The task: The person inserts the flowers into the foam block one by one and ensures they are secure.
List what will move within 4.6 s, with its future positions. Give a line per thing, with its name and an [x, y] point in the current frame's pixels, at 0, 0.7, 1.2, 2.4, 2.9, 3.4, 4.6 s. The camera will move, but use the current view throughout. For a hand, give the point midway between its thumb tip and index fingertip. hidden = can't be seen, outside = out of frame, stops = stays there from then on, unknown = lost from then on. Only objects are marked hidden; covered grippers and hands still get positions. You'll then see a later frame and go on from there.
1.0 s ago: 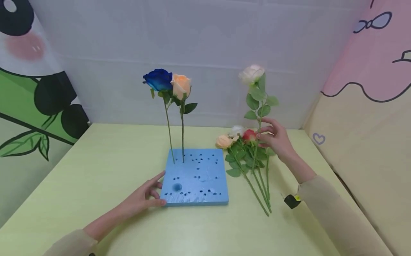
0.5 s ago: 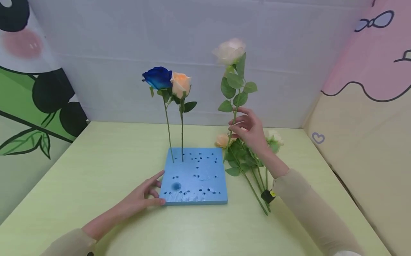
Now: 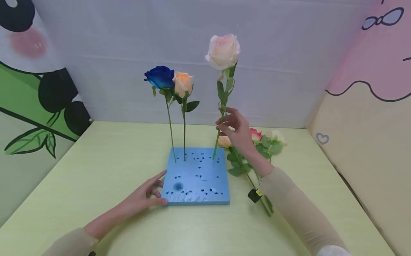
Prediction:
pale pink rose: [225, 95] [214, 99] [206, 101] [205, 106] stops
right hand: [213, 117] [203, 119] [198, 121] [196, 130] [195, 132] [195, 132] [215, 126]

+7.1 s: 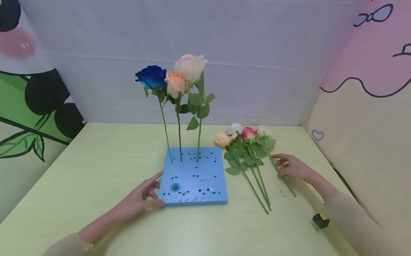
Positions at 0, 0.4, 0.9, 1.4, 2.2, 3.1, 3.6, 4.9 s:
cream yellow rose: [270, 156] [271, 155] [270, 136] [249, 120] [226, 113] [222, 114] [224, 117] [224, 118]
right hand: [268, 165] [268, 165] [265, 150] [240, 137] [215, 132] [211, 133] [212, 136] [212, 140]

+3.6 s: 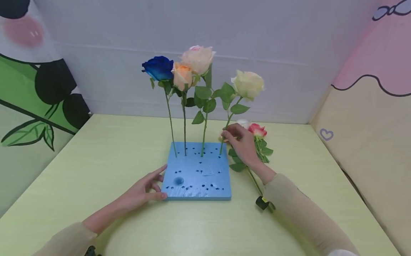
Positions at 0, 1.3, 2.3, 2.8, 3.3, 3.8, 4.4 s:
right hand: [217, 132] [217, 136] [217, 136] [217, 136] [217, 136] [222, 132] [244, 142]

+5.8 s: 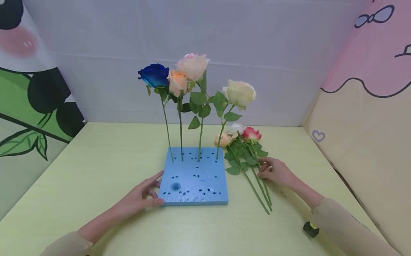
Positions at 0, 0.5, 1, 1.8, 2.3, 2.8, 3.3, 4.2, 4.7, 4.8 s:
coral red rose: [258, 164] [258, 160] [263, 139] [253, 119] [215, 121] [188, 126] [175, 132] [172, 130] stops
right hand: [252, 167] [253, 163] [256, 150] [243, 140] [208, 144] [182, 150] [172, 152] [168, 152] [168, 156] [167, 156]

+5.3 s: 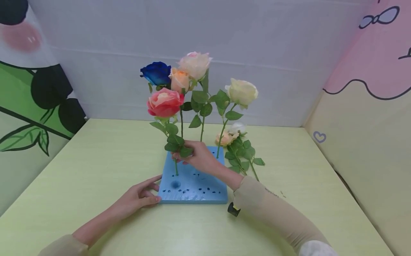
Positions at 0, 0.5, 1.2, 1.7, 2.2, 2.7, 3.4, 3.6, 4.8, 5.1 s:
white rose: [249, 159] [249, 159] [249, 159] [249, 159] [249, 159] [249, 159] [251, 160] [252, 158] [262, 143] [267, 128]
right hand: [167, 154] [176, 153] [215, 151] [238, 150] [248, 158] [248, 167] [249, 167] [249, 165] [257, 151] [258, 144]

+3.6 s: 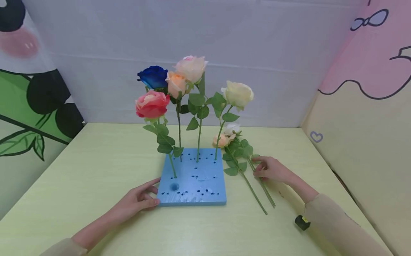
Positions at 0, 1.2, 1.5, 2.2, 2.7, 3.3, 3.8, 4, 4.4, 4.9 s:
white rose: [249, 159] [259, 144] [263, 128] [269, 104] [269, 97] [254, 94] [237, 95] [225, 99] [212, 108] [202, 117]
right hand: [247, 166] [254, 152] [255, 145] [256, 132] [254, 129] [239, 132] [219, 135] [211, 138] [201, 144] [192, 149]

